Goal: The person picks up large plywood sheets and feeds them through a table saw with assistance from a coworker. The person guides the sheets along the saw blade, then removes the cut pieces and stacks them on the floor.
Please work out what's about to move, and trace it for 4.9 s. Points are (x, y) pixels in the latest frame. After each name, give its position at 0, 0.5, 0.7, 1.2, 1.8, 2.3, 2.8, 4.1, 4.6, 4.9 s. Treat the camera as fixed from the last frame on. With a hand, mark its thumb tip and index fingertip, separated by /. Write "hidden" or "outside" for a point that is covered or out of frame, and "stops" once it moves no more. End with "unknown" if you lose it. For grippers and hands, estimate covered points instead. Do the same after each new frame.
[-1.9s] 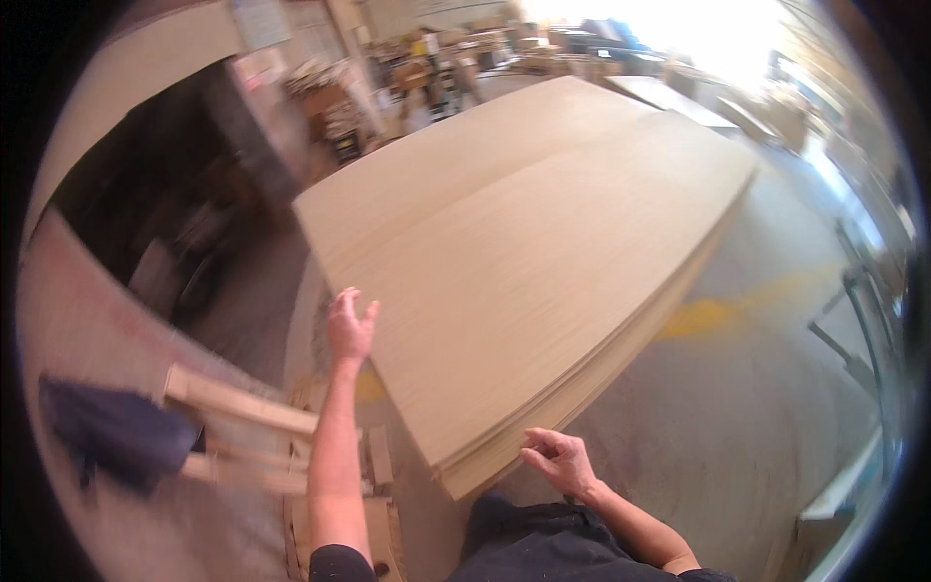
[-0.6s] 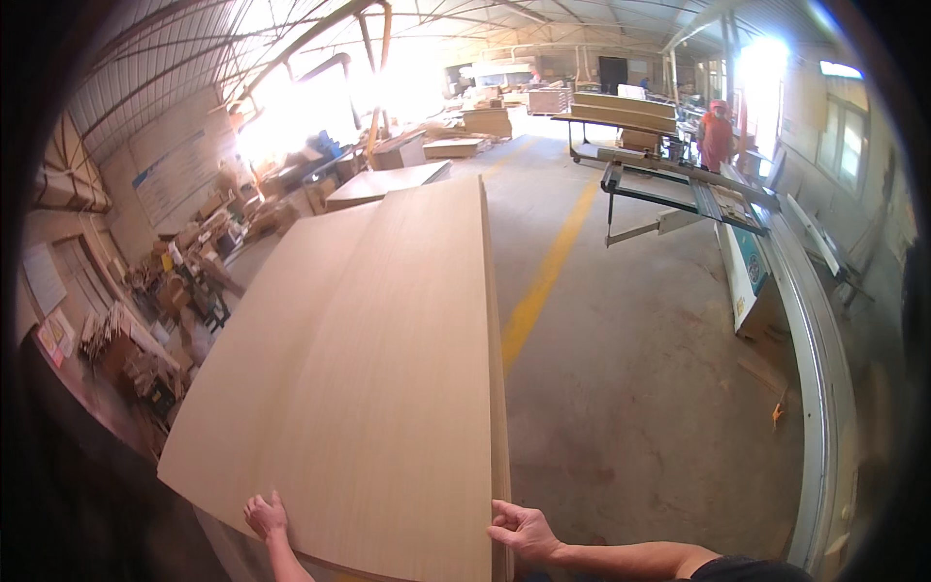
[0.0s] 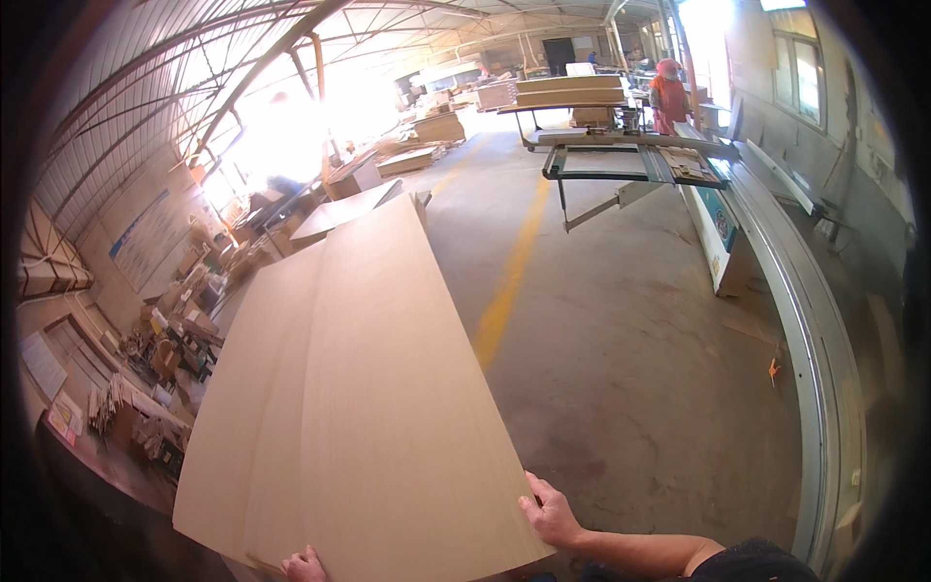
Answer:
large plywood sheet: (400, 400) (463, 382) (517, 351) (565, 322) (593, 273) (640, 240) (725, 209) (792, 228) stops
left hand: (309, 548)/(296, 553) (359, 540)/(360, 541) (436, 529)/(442, 521) (608, 454)/(608, 457) (516, 277)/(528, 272) (546, 222)/(556, 221) (639, 184)/(646, 186) (757, 245)/(756, 250) (762, 240)/(759, 244) (760, 233)/(754, 234)
right hand: (520, 499)/(522, 472) (611, 408)/(603, 390) (707, 333)/(663, 335) (677, 377)/(674, 370) (746, 315)/(752, 323) (767, 293)/(771, 304) (836, 328)/(832, 339) (854, 425)/(852, 442) (863, 406)/(861, 421) (860, 401)/(857, 415)

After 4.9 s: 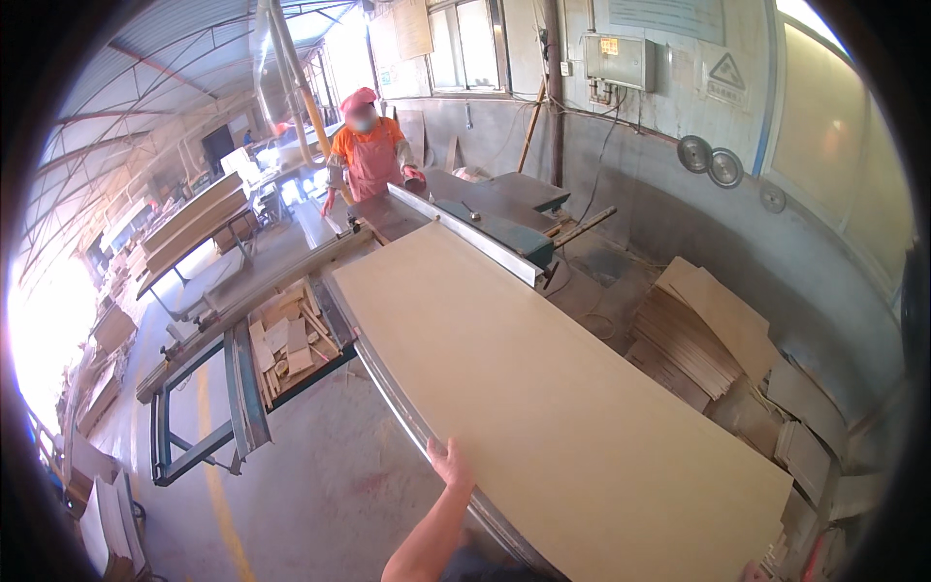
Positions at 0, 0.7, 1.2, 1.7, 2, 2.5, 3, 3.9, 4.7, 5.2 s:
large plywood sheet: (535, 400) (521, 376) (522, 378) (510, 379) (488, 364) (462, 329) (466, 325) stops
left hand: (453, 436)/(443, 434) (453, 430)/(429, 424) (459, 430)/(433, 421) (442, 420)/(430, 419) (387, 365)/(368, 358) (375, 331)/(368, 327) (374, 330)/(369, 323) (370, 329)/(365, 322) stops
right hand: (753, 563)/(753, 564) (733, 558)/(733, 563) (716, 571)/(715, 577) (700, 553)/(712, 544) (554, 533)/(567, 513) (478, 473)/(482, 458) stops

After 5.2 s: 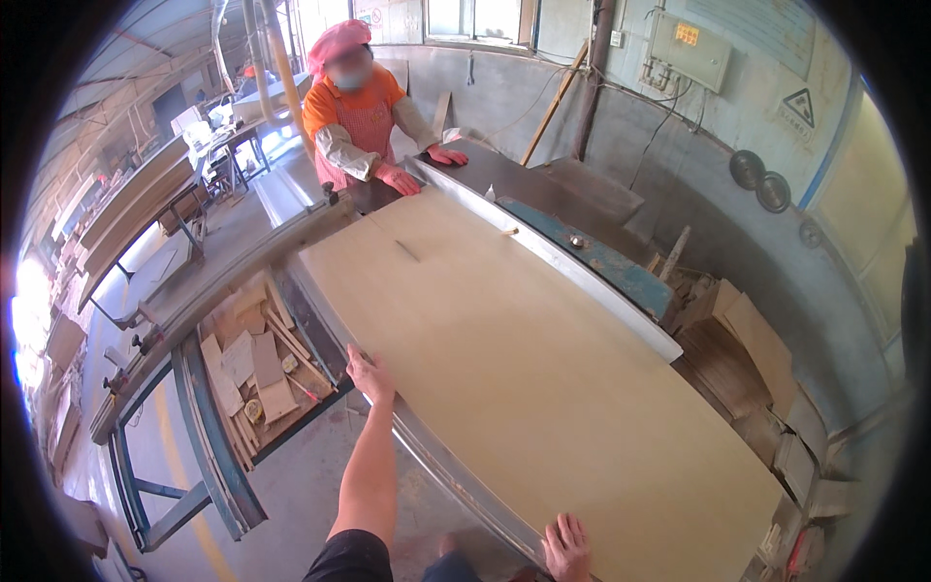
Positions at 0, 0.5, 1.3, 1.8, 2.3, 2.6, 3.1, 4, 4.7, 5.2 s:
large plywood sheet: (516, 352) (541, 379) (562, 403) (558, 404) (564, 421) (574, 427) (590, 448) (618, 477) (605, 464) (574, 447)
saw sliding table with metal outrigger frame: (233, 371) (229, 381) (233, 381) (233, 372) (236, 392) (247, 398) (250, 407) (270, 429) (266, 399) (264, 400)
left hand: (374, 353)/(355, 342) (520, 529)/(532, 501) (505, 511)/(512, 485) (482, 493)/(486, 462) (583, 569)/(596, 551) (574, 564)/(586, 548) (571, 565)/(573, 543) outside outside (609, 561)/(577, 563)
right hand: (543, 541)/(551, 525) (534, 536)/(543, 521) outside outside (597, 579)/(608, 565) outside outside (715, 506)/(713, 500) (707, 481)/(690, 479) (683, 455)/(665, 454)

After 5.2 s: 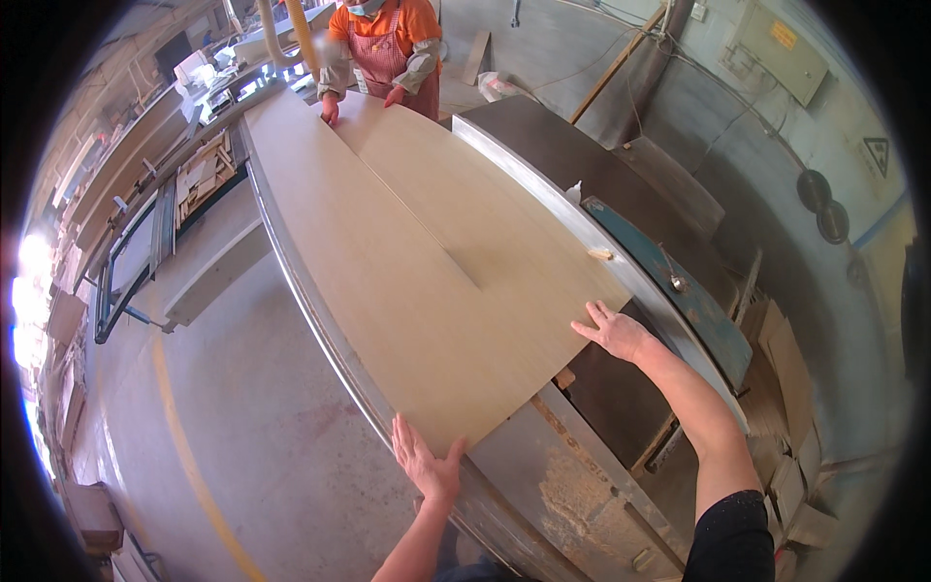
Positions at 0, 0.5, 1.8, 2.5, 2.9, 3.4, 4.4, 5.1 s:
large plywood sheet: (422, 247) (401, 216) (312, 186) (283, 199) (271, 200) (264, 216) (262, 250) (273, 280)
saw sliding table with metal outrigger frame: (189, 182) (210, 171) (176, 164) (166, 197) stops
left hand: (461, 441)/(408, 418) (440, 370)/(424, 351) (396, 313)/(380, 297) (377, 310)/(377, 299) (349, 323)/(352, 313) (284, 321)/(290, 323) (297, 381)/(301, 384) (320, 430)/(324, 436)
right hand: (600, 329)/(573, 321) (556, 272)/(532, 265) (470, 176)/(459, 161) (376, 332)/(374, 330) (361, 308)/(358, 311) (331, 334)/(337, 338) (368, 356)/(379, 341) (396, 403)/(408, 389)

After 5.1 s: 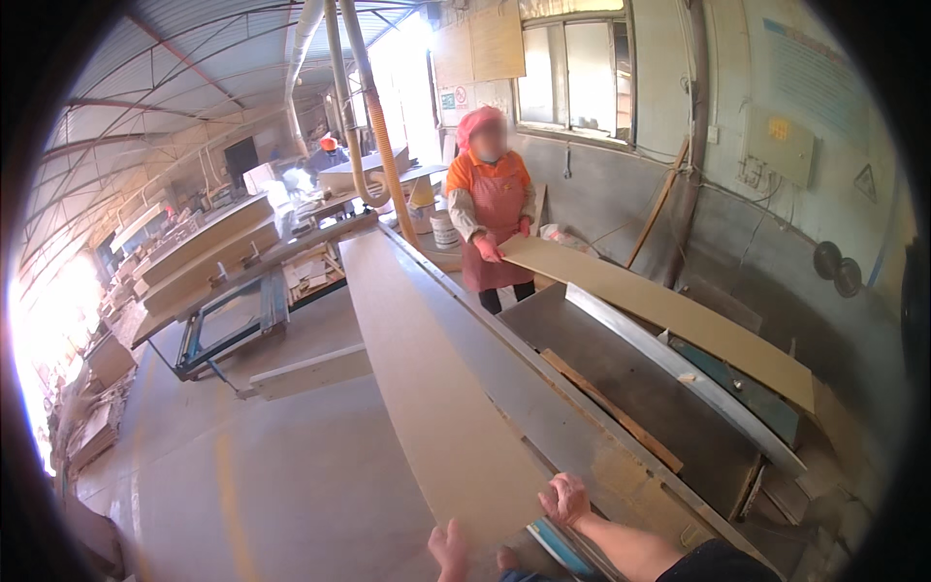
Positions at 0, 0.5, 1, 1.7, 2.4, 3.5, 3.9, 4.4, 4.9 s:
large plywood sheet: (429, 378) (437, 393) (470, 421) (538, 462) (565, 494) (682, 532) (673, 547) (671, 559) (714, 554)
left hand: (453, 521)/(455, 527) (476, 549)/(482, 556) (503, 569)/(508, 576) outside (515, 487)/(517, 492) (687, 571)/(669, 569) outside/(656, 579) (535, 519)/(536, 520) (593, 531)/(588, 532)
right hand: (540, 495)/(552, 483) (571, 520)/(582, 505) (603, 532)/(613, 518) outside outside outside outside unknown

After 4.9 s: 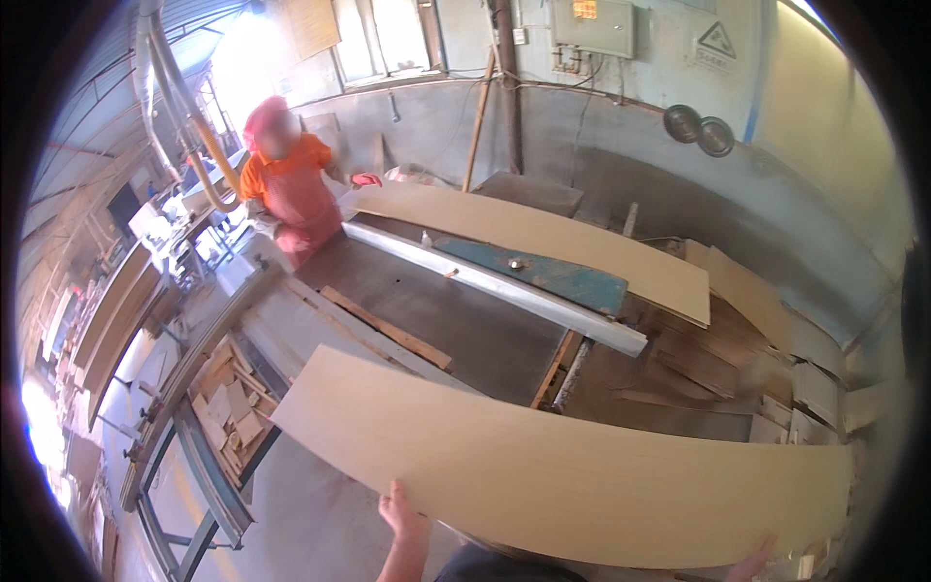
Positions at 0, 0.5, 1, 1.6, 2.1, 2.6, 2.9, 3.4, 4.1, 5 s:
large plywood sheet: (545, 480) (587, 413) (583, 417) (575, 398) (565, 382) (560, 383) (557, 380) (559, 373) (550, 366) (544, 360)
left hand: (394, 477)/(397, 478) (514, 426)/(514, 429) (502, 423)/(472, 412) (497, 400)/(471, 391) (495, 389)/(471, 380) (496, 389)/(471, 381) (499, 390)/(473, 380) (500, 390)/(472, 380) (493, 385)/(465, 375) (473, 374)/(446, 363)
right hand: (766, 540)/(771, 538) (767, 526)/(779, 523) (768, 529)/(781, 523) (768, 529)/(783, 522) (760, 523)/(777, 515) (761, 520)/(778, 507) (758, 536)/(771, 517) (756, 527)/(778, 508) (748, 508)/(769, 490) (732, 494)/(752, 482)

